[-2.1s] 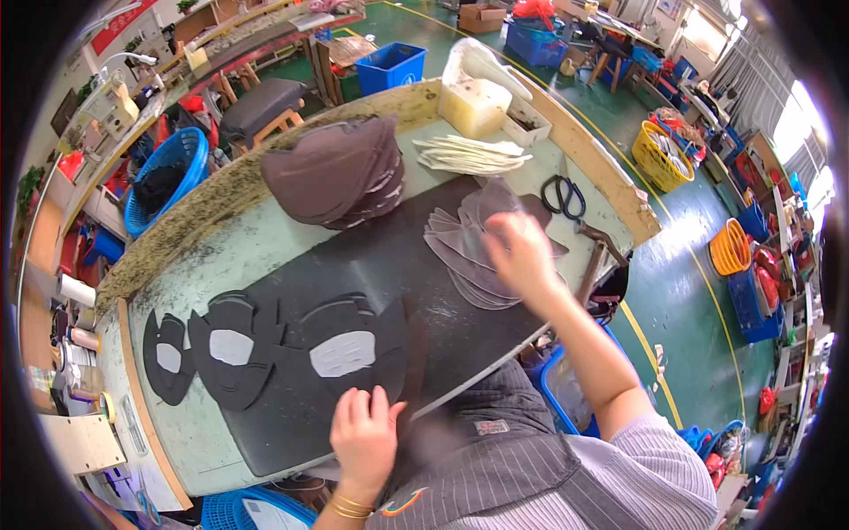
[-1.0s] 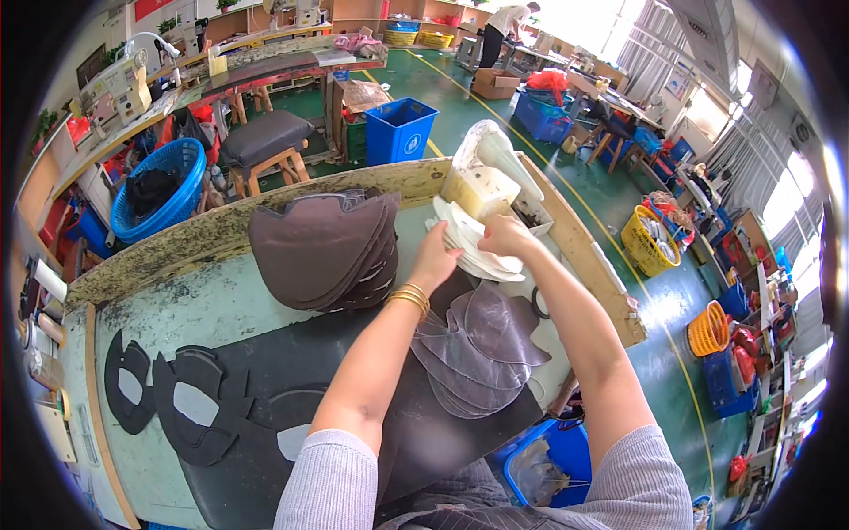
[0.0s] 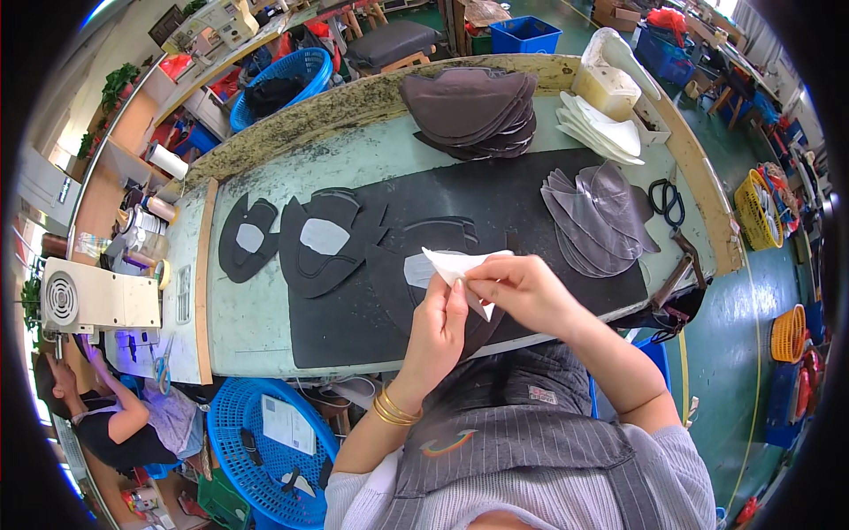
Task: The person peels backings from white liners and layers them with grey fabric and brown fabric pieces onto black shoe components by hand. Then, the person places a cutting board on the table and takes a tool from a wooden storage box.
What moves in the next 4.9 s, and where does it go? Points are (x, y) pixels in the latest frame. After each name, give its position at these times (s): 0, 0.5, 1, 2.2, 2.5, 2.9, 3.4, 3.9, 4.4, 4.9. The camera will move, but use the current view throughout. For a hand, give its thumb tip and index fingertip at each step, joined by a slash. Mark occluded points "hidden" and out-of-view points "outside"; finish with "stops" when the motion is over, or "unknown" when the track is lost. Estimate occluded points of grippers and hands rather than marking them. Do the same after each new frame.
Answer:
white crescent liner: (462, 268) (484, 279) (486, 268) (463, 278) (389, 278) (464, 281) (451, 313) (444, 307) (403, 315) (403, 315)
white crescent liner: hidden hidden hidden (546, 172) (584, 141) (578, 139) stops
brown fabric piece: hidden hidden hidden hidden hidden hidden hidden (611, 187) (528, 224) (462, 271)
left hand: (461, 282)/(466, 268) (473, 296)/(482, 300) (453, 292)/(473, 299) (398, 294)/(426, 299) (341, 304)/(376, 310) (441, 317)/(436, 306) (415, 310)/(405, 295) (493, 329)/(474, 311) (490, 269)/(497, 262) (453, 279)/(466, 269)
right hand: (474, 285)/(462, 279) (494, 299)/(481, 303) (472, 302)/(464, 290) (575, 113)/(577, 106) (591, 99)/(609, 87) (469, 263)/(467, 250) (470, 305)/(481, 278) (620, 214)/(621, 211) (508, 284)/(510, 252) (489, 300)/(469, 264)

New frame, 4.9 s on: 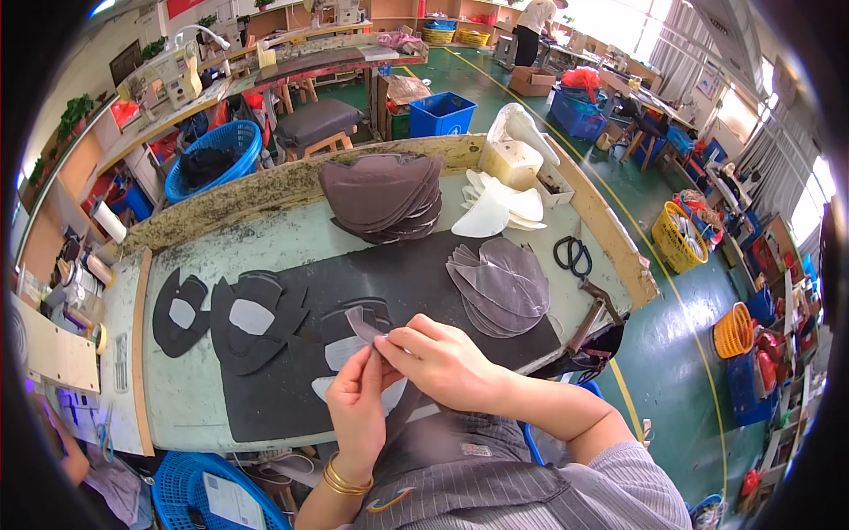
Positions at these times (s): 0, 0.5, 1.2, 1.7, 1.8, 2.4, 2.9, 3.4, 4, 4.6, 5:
brown fabric piece: (378, 347) (394, 366) (360, 373) (422, 393) (426, 378) (437, 408) (374, 382) (334, 346) (326, 344) (349, 353) (336, 350)
clear plastic backing film: hidden hidden (422, 326) (479, 395) (508, 402) hidden hidden hidden hidden hidden hidden
left hand: (370, 355)/(381, 345) (391, 362)/(401, 351) (417, 374)/(406, 380) (383, 379)/(396, 397) (381, 372)/(391, 391) (481, 464)/(473, 442) (356, 389)/(371, 378) (313, 356)/(311, 351) (308, 360)/(281, 343) (379, 432)/(373, 393) (335, 395)/(323, 357)
right hand: (405, 370)/(383, 340) (423, 349)/(420, 338) (431, 313)/(437, 312) (501, 366)/(495, 374) (535, 380)/(528, 391) (484, 350)/(439, 372) (445, 358)/(414, 364) (391, 346)/(392, 346) (396, 352)/(391, 340) (414, 346)/(420, 346) (358, 414)/(336, 382)

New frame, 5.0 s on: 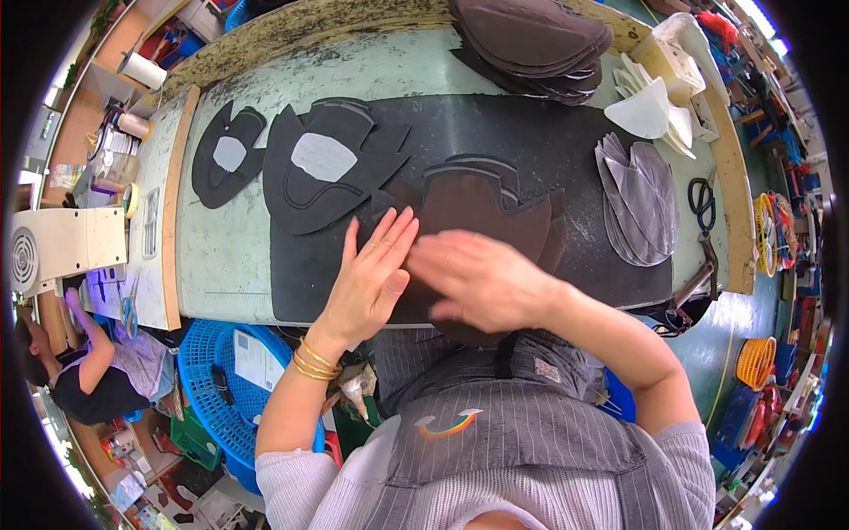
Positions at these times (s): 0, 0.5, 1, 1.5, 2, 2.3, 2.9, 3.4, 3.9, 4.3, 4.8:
white crescent liner: (642, 113) (642, 113) (642, 113) (650, 107) (555, 215) (525, 249) (559, 263) (550, 266) (571, 293) (557, 279) (560, 285)
brown fabric piece: (471, 245) (434, 265) (522, 249) (522, 249) hidden hidden hidden hidden hidden hidden hidden
black shoe upper with white patch: (324, 164) (324, 164) (313, 167) (410, 173) (443, 241) stops
left hand: (418, 281)/(412, 224) (443, 297)/(416, 223) (301, 229)/(294, 209) (435, 284)/(429, 251) (500, 243)/(508, 231) (502, 272)/(510, 257) (520, 274)/(521, 259) (513, 283)/(522, 268) (522, 288)/(536, 272) (520, 302)/(521, 283) (532, 286)/(542, 276)
right hand: (443, 312)/(425, 263) (444, 245)/(450, 183) (455, 233)/(463, 181) (661, 137)/(655, 109) (523, 256)/(530, 215) (529, 273)/(528, 249) (587, 246)/(577, 243) (537, 294)/(535, 272) (578, 272)/(582, 263) (545, 300)/(544, 290) (580, 266)/(581, 261)

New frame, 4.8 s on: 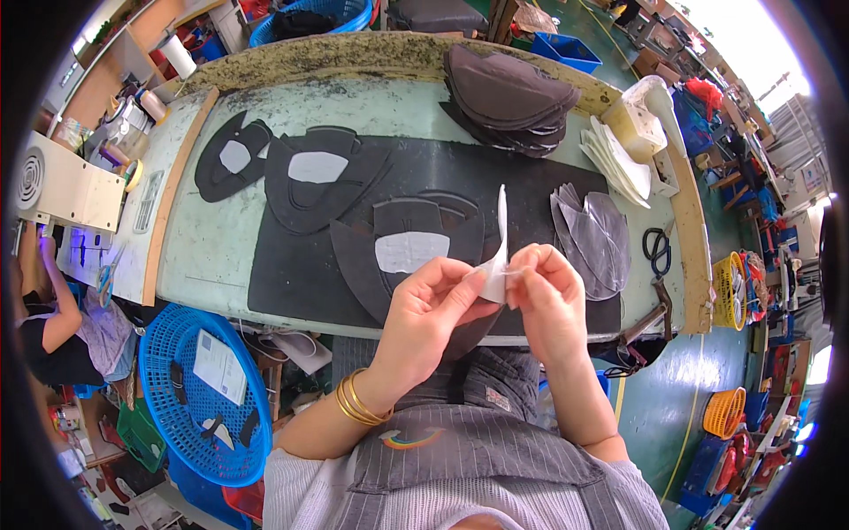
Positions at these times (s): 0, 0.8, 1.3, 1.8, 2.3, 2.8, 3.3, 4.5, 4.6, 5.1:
white crescent liner: (496, 269) (489, 245) (488, 257) (423, 420) (470, 373) (409, 296) (415, 297) (387, 293) stops
brown fabric piece: hidden hidden hidden hidden hidden hidden hidden (472, 278) (480, 281) (493, 281)
clear plastic backing film: hidden hidden (510, 281) (541, 416) hidden hidden hidden hidden hidden hidden
left hand: (478, 283)/(488, 277) (458, 268)/(479, 267) (448, 274)/(451, 281) (359, 373)/(339, 373) (451, 387)/(478, 347) (376, 289)/(371, 275) (443, 369)/(440, 305) (471, 275)/(485, 266) (473, 275)/(485, 266) (480, 271)/(486, 265)
right hand: (522, 272)/(522, 268) (497, 265)/(501, 254) (533, 271)/(521, 271) (571, 381)/(575, 387) (539, 370)/(516, 347) (451, 283)/(458, 280) (544, 248)/(562, 242) (498, 290)/(488, 259) (500, 284)/(491, 260) (518, 269)/(521, 257)

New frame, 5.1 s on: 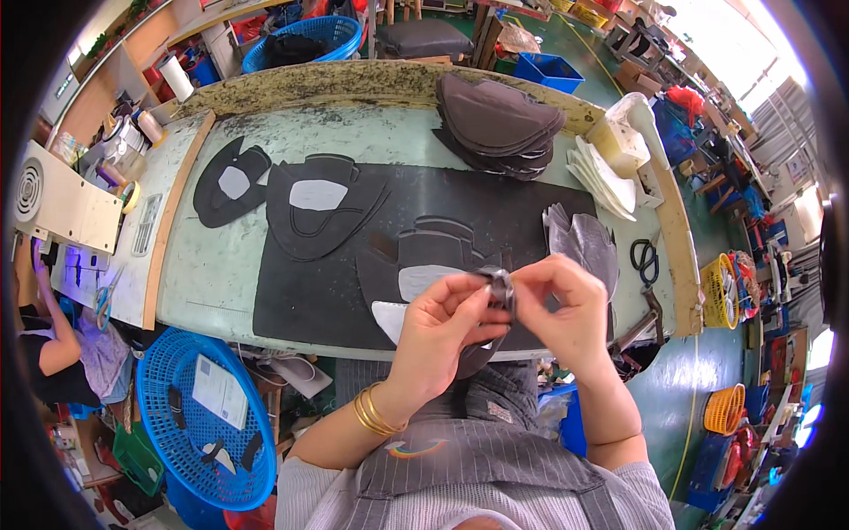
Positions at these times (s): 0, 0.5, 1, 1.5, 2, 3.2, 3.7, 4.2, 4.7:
brown fabric piece: (494, 302) (491, 313) (478, 355) (493, 337) (509, 366) (463, 345) (470, 340) (475, 337) (484, 340)
clear plastic backing film: hidden (529, 285) (522, 365) (554, 430) hidden hidden hidden hidden hidden
left hand: (481, 294)/(486, 288) (479, 309)/(466, 316) (463, 309)/(472, 327) (508, 302)/(502, 306) (456, 353)/(447, 339) (391, 344)/(417, 326) (416, 330)/(414, 318) (421, 325)/(411, 325) (440, 332)/(420, 325)
right hand: (516, 290)/(519, 279) (546, 260)/(545, 264) (554, 345)/(542, 347) (582, 421)/(582, 428) (549, 313)/(505, 307) (508, 323)/(493, 320) (517, 332)/(512, 323) (519, 330)/(504, 312) (517, 332)/(514, 319)

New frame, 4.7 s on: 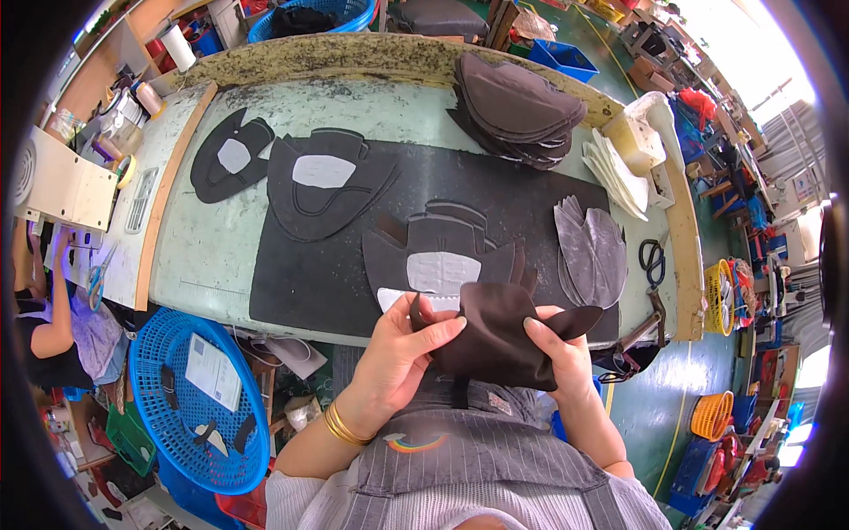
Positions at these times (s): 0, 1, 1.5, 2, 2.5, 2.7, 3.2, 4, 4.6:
brown fabric piece: (496, 335) (532, 294) (443, 269) (439, 245) (436, 278) (434, 277) (454, 274) (442, 293) (439, 285)
left hand: (452, 325)/(430, 316) (448, 282)/(518, 267) (389, 235)/(395, 231) (381, 221)/(381, 214) (382, 272)/(376, 262) (388, 273)/(376, 261) (437, 303)/(444, 267) (403, 350)/(420, 332) (381, 265)/(362, 244)
right hand: (529, 328)/(527, 314) (572, 268)/(541, 240) (487, 246)/(481, 236) (487, 223)/(480, 212) (476, 269)/(471, 257) (477, 270)/(474, 253) (504, 272)/(516, 285) (508, 346)/(488, 335) (410, 355)/(403, 293)

